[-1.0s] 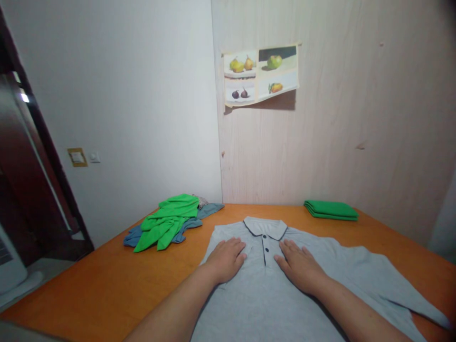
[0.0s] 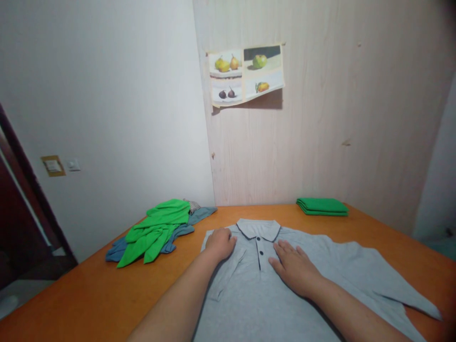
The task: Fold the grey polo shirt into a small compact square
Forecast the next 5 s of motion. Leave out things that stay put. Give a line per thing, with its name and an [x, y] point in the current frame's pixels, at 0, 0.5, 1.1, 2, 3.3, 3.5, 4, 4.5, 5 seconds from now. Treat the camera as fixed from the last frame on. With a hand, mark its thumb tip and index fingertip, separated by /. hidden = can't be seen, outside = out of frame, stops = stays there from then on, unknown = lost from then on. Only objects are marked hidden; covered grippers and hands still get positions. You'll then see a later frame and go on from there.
left hand: [236, 238]/[232, 239] [234, 229]/[234, 230] [239, 234]/[236, 230] [234, 235]/[232, 233] [240, 234]/[238, 234] [240, 237]/[239, 238] [239, 236]/[237, 234] [240, 236]/[238, 231] [242, 237]/[240, 229]

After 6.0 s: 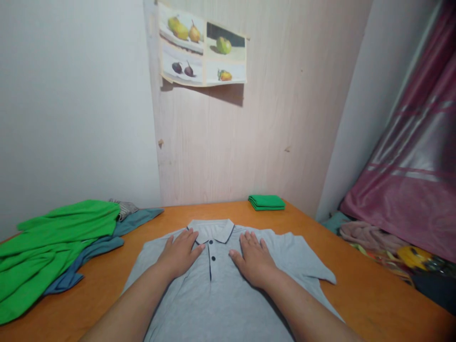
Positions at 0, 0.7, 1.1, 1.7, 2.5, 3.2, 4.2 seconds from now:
grey polo shirt: [216, 300] [216, 300] [216, 300] [215, 333] [217, 329] [217, 338] [217, 335]
left hand: [202, 246]/[198, 234] [199, 240]/[199, 232] [184, 242]/[187, 235] [177, 293]/[174, 290] outside/[155, 324] [141, 311]/[143, 309] [164, 297]/[167, 296]

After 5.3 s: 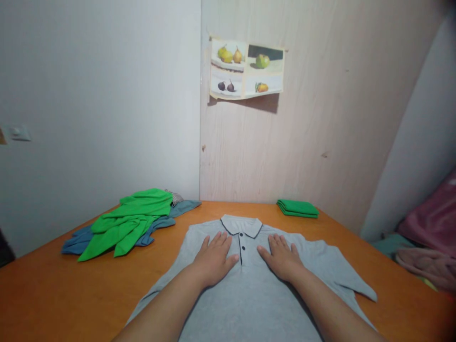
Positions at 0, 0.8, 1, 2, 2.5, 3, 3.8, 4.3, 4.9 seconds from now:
right hand: [260, 247]/[272, 238] [266, 246]/[278, 237] [266, 244]/[276, 235] [262, 236]/[272, 228] [297, 231]/[298, 231] [337, 256]/[352, 263] [321, 230]/[324, 232] [295, 230]/[302, 238] [322, 277]/[329, 284]

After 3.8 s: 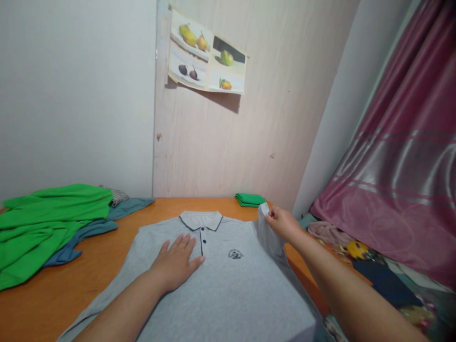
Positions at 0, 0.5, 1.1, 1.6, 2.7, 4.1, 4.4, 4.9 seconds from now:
right hand: [268, 218]/[270, 219] [250, 220]/[255, 226] [268, 255]/[272, 259] [245, 234]/[247, 226] [227, 225]/[229, 219] [231, 222]/[233, 219] [236, 240]/[242, 231] [234, 243]/[242, 232]

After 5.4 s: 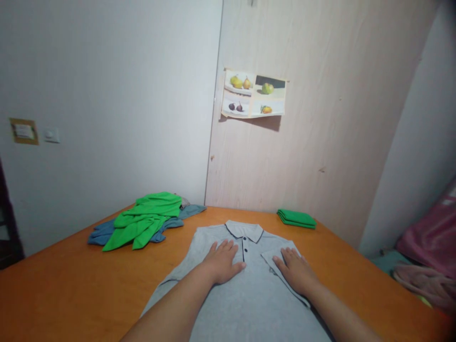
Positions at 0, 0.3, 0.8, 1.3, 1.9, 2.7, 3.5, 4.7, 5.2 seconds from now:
left hand: [245, 264]/[238, 248] [242, 260]/[234, 243] [227, 263]/[219, 248] [228, 262]/[220, 248] [227, 262]/[219, 247] [208, 257]/[204, 247] [217, 268]/[213, 253] [238, 247]/[231, 234] [237, 236]/[230, 227]
right hand: [275, 260]/[282, 251] [278, 258]/[284, 249] [280, 276]/[284, 261] unknown

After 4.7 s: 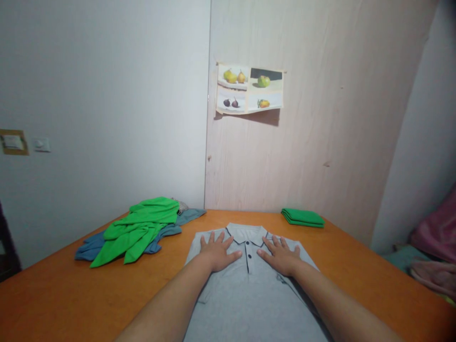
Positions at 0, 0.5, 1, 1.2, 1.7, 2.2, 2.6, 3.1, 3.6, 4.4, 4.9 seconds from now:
left hand: [241, 253]/[233, 239] [239, 241]/[231, 231] [238, 239]/[230, 228] [234, 234]/[226, 227] [233, 233]/[224, 227] [233, 235]/[223, 227] [221, 235]/[214, 229] [221, 261]/[213, 247] [222, 262]/[213, 248] [213, 261]/[211, 261] [224, 269]/[223, 260]

